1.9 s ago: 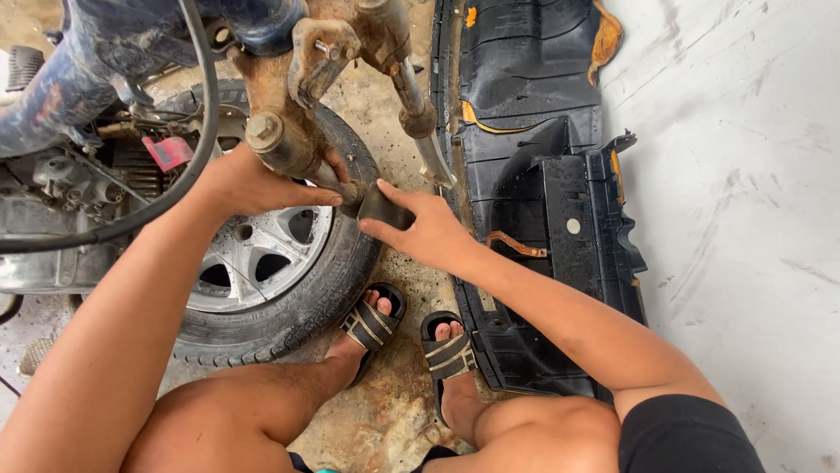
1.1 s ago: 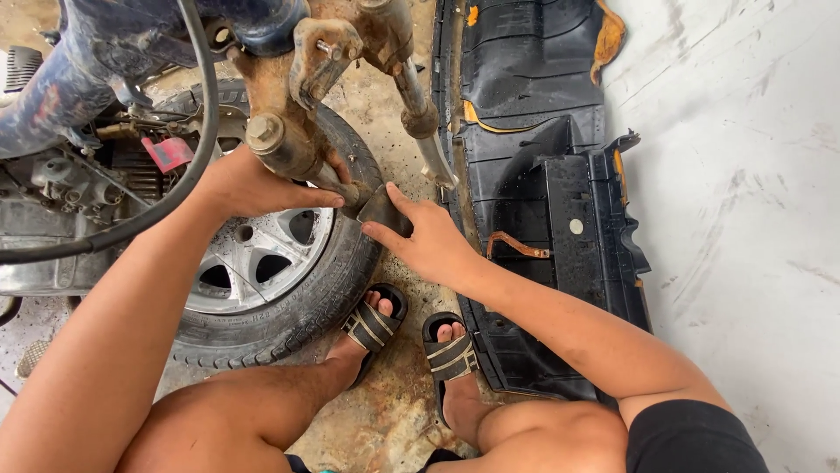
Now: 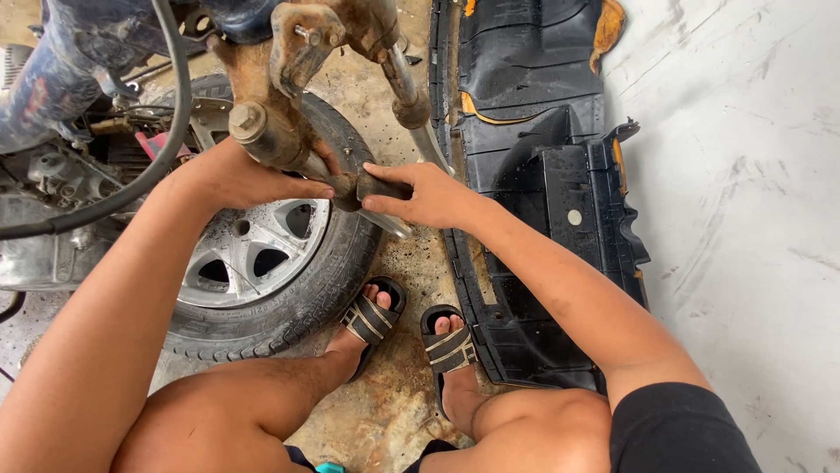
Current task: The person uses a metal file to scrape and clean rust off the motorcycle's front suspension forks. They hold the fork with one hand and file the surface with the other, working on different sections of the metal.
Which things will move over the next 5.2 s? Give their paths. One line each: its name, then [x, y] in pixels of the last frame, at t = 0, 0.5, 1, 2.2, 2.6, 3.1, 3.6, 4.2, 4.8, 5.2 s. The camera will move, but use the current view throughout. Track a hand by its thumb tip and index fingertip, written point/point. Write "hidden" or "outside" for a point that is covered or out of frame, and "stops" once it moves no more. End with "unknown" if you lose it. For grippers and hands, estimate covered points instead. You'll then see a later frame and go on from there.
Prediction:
metal scraper with green handle: [385, 188] [385, 183] [386, 183] [382, 177] [377, 170] [378, 176] stops
right hand: [362, 202]/[367, 171] [359, 203]/[362, 166] [365, 205]/[364, 167] [359, 201]/[358, 159] [347, 191]/[350, 166] [361, 207]/[354, 158] [363, 208]/[353, 160] [360, 200]/[351, 160] [369, 212]/[357, 155] [366, 211]/[355, 154]

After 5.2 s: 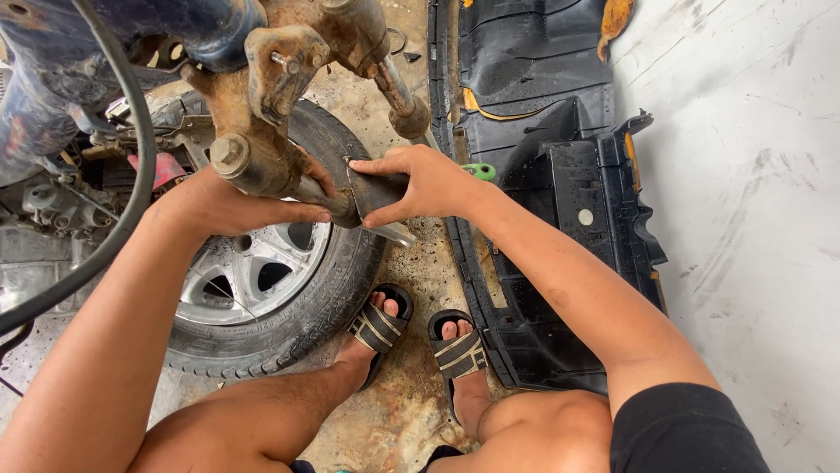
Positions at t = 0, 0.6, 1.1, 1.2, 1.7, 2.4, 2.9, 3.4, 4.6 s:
metal scraper with green handle: [378, 191] [378, 185] [375, 187] [377, 189] [402, 202] [402, 184] [392, 191] [394, 170] [422, 218]
rusty motorcycle front fork: [270, 169] [273, 168] [272, 166] [273, 166] [269, 168] [262, 167] [263, 166] [268, 166] [300, 154]
left hand: [332, 219]/[332, 188] [331, 222]/[329, 189] [328, 222]/[330, 188] [329, 224]/[326, 183] [329, 220]/[327, 191] [323, 215]/[328, 196] [326, 217]/[329, 197] [327, 219]/[333, 198] [360, 206]/[361, 185]
right hand: [365, 226]/[352, 166] [352, 211]/[352, 161] [352, 222]/[352, 164] [354, 223]/[351, 164] [388, 236]/[381, 183] [388, 221]/[370, 160] [376, 223]/[358, 169] [379, 202]/[362, 150] [408, 244]/[399, 188]

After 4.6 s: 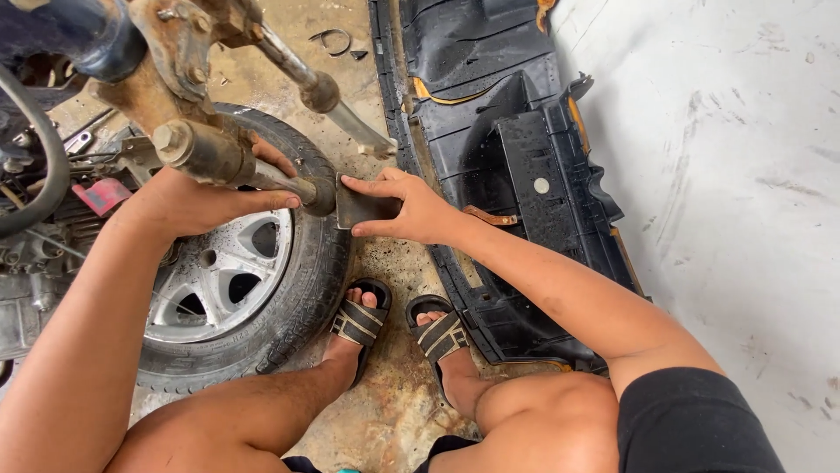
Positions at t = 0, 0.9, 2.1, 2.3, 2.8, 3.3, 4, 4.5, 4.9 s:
metal scraper with green handle: [367, 206] [360, 197] [362, 198] [368, 199] [369, 200] [374, 191] [382, 189] [387, 181] [391, 166]
rusty motorcycle front fork: [224, 158] [215, 163] [221, 161] [222, 160] [227, 154] [238, 143] [248, 134] [252, 121] [268, 100]
left hand: [295, 201]/[295, 181] [288, 207]/[288, 184] [293, 204]/[295, 183] [293, 204]/[296, 182] [298, 201]/[297, 178] [309, 190]/[304, 159] [313, 182]/[305, 153] [322, 166]/[309, 139] [339, 136]/[316, 125]
right hand: [357, 233]/[342, 181] [346, 221]/[329, 170] [352, 224]/[336, 174] [356, 223]/[341, 175] [357, 226]/[345, 176] [360, 217]/[353, 166] [366, 211]/[362, 158] [372, 204]/[370, 154] [375, 187]/[377, 134]

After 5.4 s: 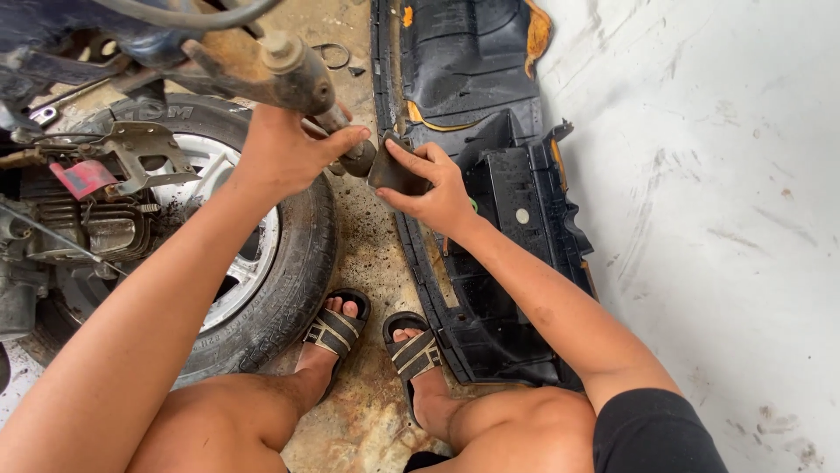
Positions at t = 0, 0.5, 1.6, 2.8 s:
rusty motorcycle front fork: [304, 87] [319, 82] [339, 82] [340, 83]
left hand: [364, 131]/[344, 120] [356, 123]/[336, 124] [368, 125]/[338, 136] [377, 131]/[345, 142]

